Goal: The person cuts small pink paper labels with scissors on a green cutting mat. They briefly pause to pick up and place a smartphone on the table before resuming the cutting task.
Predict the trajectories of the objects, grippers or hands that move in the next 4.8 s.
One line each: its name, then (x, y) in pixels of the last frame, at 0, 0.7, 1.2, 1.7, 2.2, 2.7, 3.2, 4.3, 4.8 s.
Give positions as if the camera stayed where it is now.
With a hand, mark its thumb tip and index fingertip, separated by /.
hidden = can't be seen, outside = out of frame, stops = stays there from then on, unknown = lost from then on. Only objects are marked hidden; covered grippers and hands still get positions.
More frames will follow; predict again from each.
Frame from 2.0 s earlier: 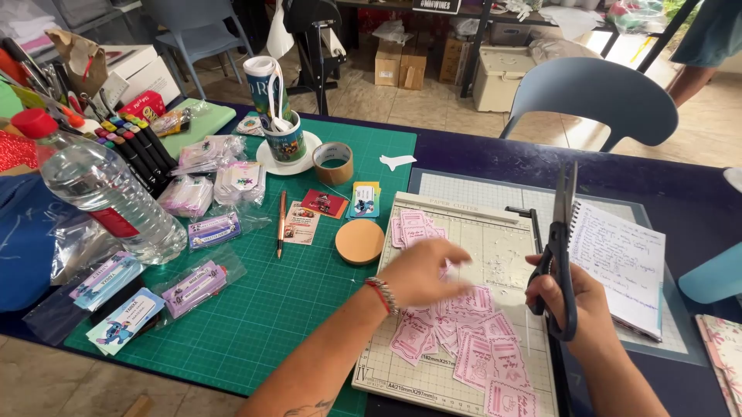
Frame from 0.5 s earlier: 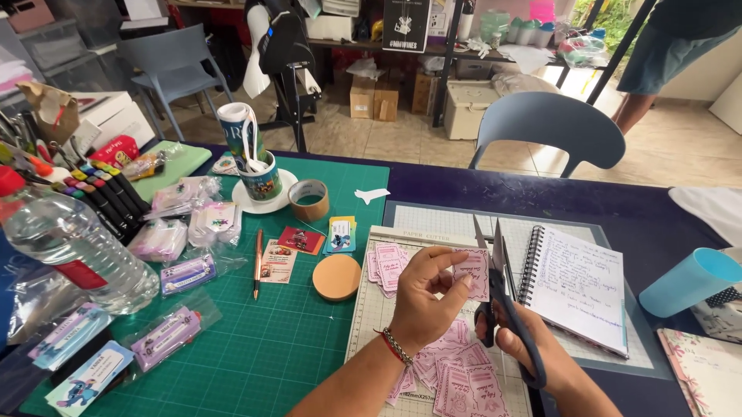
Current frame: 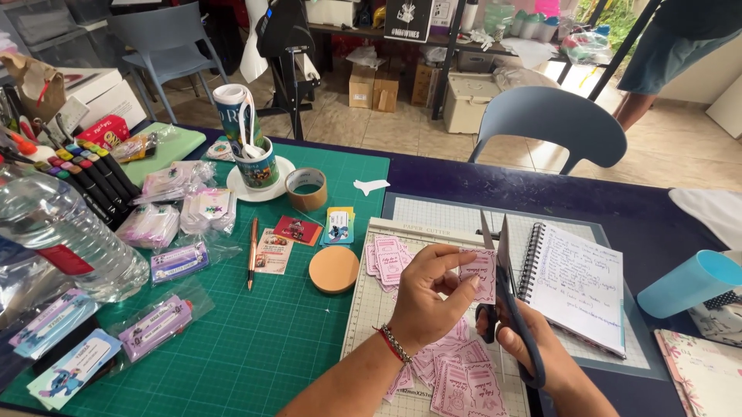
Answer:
pink paper label: (477, 276) (477, 277) (479, 278) (476, 276) (477, 277) (475, 276) (472, 272) (458, 261) (454, 253)
left hand: (477, 281)/(478, 257) (476, 281)/(476, 258) (478, 284)/(479, 260) (475, 281)/(476, 257) (475, 282)/(477, 259) (473, 279)/(476, 259) (481, 283)/(479, 265) (469, 274)/(462, 244) (461, 266)/(447, 239)
right hand: (500, 330)/(481, 324) (499, 331)/(481, 324) (494, 330)/(482, 325) (497, 332)/(483, 325) (495, 330)/(484, 324) (496, 331)/(486, 326) (496, 329)/(485, 326) (498, 330)/(474, 306) (495, 330)/(473, 308)

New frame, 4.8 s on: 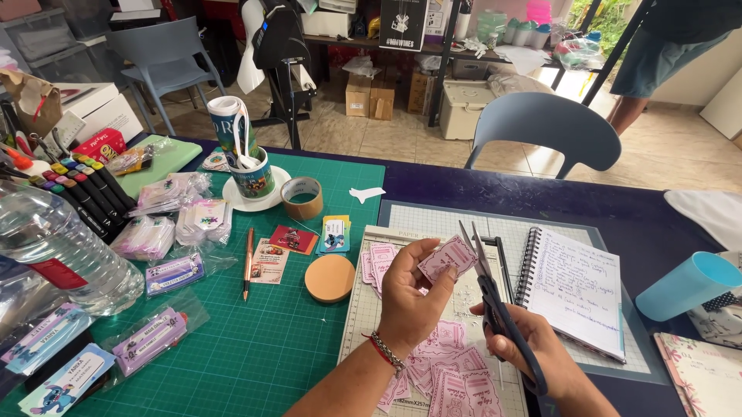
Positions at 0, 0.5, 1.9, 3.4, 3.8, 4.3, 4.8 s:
pink paper label: (448, 259) (445, 261) (462, 277) (437, 261) (433, 260) (432, 259) (461, 288)
left hand: (455, 272)/(440, 245) (451, 271)/(443, 246) (462, 282)/(457, 255) (439, 262)/(425, 243) (436, 261)/(422, 242) (434, 259)/(420, 239) (464, 287)/(456, 265)
right hand: (490, 337)/(469, 315) (492, 338)/(469, 308) (498, 336)/(471, 303) (488, 347)/(468, 321) (485, 348)/(467, 327) (484, 347)/(469, 331) (492, 346)/(486, 346)

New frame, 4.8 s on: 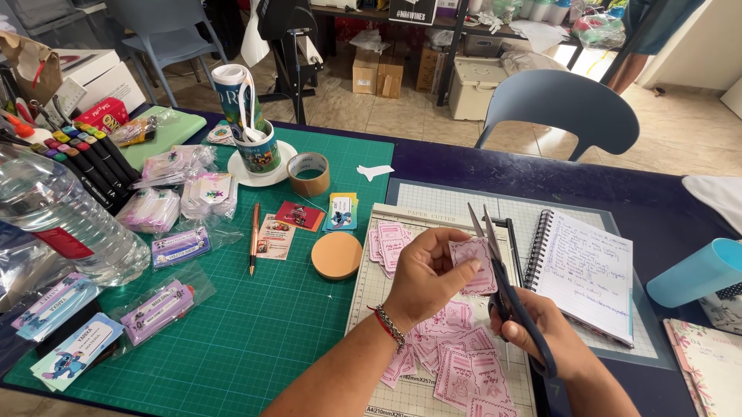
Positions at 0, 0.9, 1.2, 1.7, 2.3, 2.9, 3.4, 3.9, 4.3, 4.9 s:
pink paper label: (473, 266) (474, 267) (474, 264) (463, 252) (454, 240) (452, 238) (448, 237) stops
left hand: (477, 266)/(469, 243) (478, 268)/(472, 245) (476, 263)/(470, 234) (468, 253)/(456, 227) (458, 245)/(449, 224) (456, 243)/(448, 224) (452, 241)/(447, 222) stops
right hand: (504, 326)/(495, 325) (500, 323)/(497, 325) (504, 319)/(489, 312) (503, 317)/(482, 299) stops

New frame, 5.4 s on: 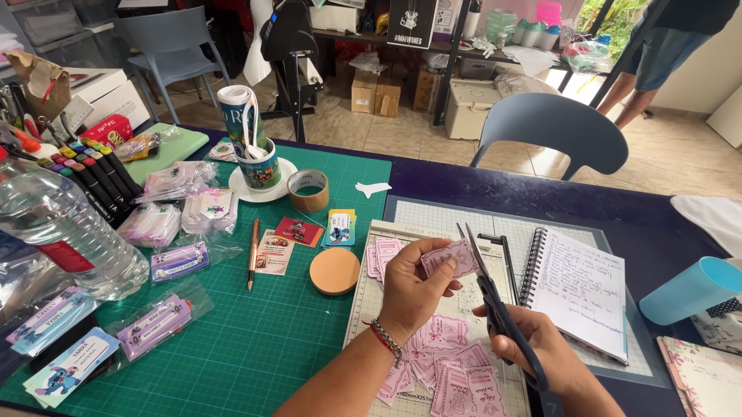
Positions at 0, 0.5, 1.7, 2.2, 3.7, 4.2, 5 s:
pink paper label: (449, 261) (448, 260) (447, 261) (450, 259) (462, 270) (464, 270) (452, 257)
left hand: (455, 263)/(452, 246) (454, 263)/(451, 246) (454, 263)/(450, 247) (452, 262)/(439, 232) (467, 275)/(457, 255) (468, 275)/(458, 254) (454, 261)/(441, 243)

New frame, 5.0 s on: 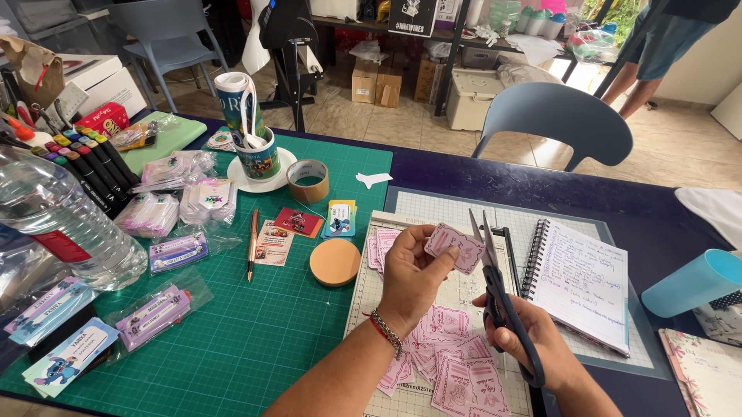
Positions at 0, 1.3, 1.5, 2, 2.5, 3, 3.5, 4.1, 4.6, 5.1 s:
dark-handled scissors: (494, 284) (483, 288) (491, 285) (523, 266) (519, 267) (491, 288) (494, 289) (494, 289) (494, 289) (488, 289)
pink paper label: (454, 248) (440, 239) (429, 232) (404, 262) (387, 240) stops
pink paper label: hidden hidden hidden (416, 289) (449, 298) (461, 272) (467, 278) (468, 279) (467, 279) (454, 274)
left hand: (455, 252)/(443, 234) (438, 241)/(426, 220) (430, 233)/(419, 215) (421, 269)/(418, 257) (450, 304)/(445, 284) (455, 280)/(464, 267) (461, 287)/(468, 273) (462, 288)/(469, 274) (463, 288)/(468, 273) (461, 281)/(460, 266)
right hand: (497, 331)/(473, 309) (485, 331)/(473, 322) (493, 328)/(475, 307) (504, 299)/(495, 287) (500, 301)/(492, 287) (495, 333)/(476, 331) (498, 334)/(481, 331) (494, 334)/(480, 331) (493, 334)/(484, 335) (493, 337)/(468, 312)

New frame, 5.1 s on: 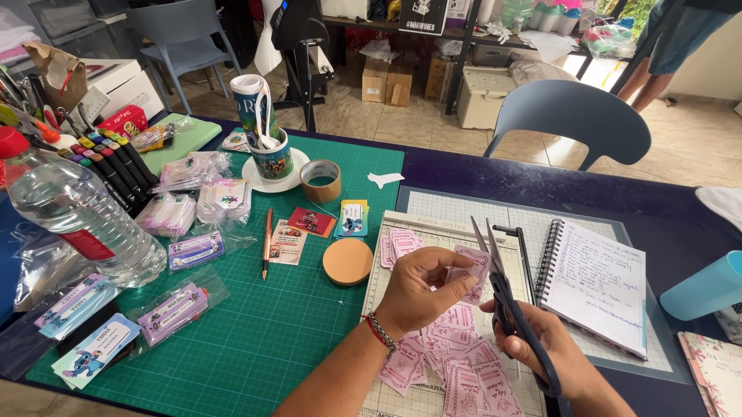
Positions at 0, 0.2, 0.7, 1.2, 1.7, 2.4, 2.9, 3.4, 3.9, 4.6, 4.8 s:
pink paper label: (467, 275) (466, 272) (455, 262) (449, 256) (449, 256) (446, 254) (446, 254) (445, 253) (463, 268) stops
left hand: (474, 281)/(474, 266) (472, 280)/(472, 264) (465, 271)/(463, 256) (456, 263)/(444, 228) (455, 262)/(451, 238) (452, 260)/(449, 239) (451, 259)/(448, 238) (452, 259)/(448, 237) (467, 274)/(458, 253) stops
right hand: (507, 338)/(481, 312) (504, 338)/(481, 314) (503, 339)/(481, 318) (503, 341)/(482, 324) (500, 340)/(482, 325) (497, 340)/(483, 327) (495, 340)/(484, 328) (493, 337)/(486, 328) (505, 342)/(477, 311) stops

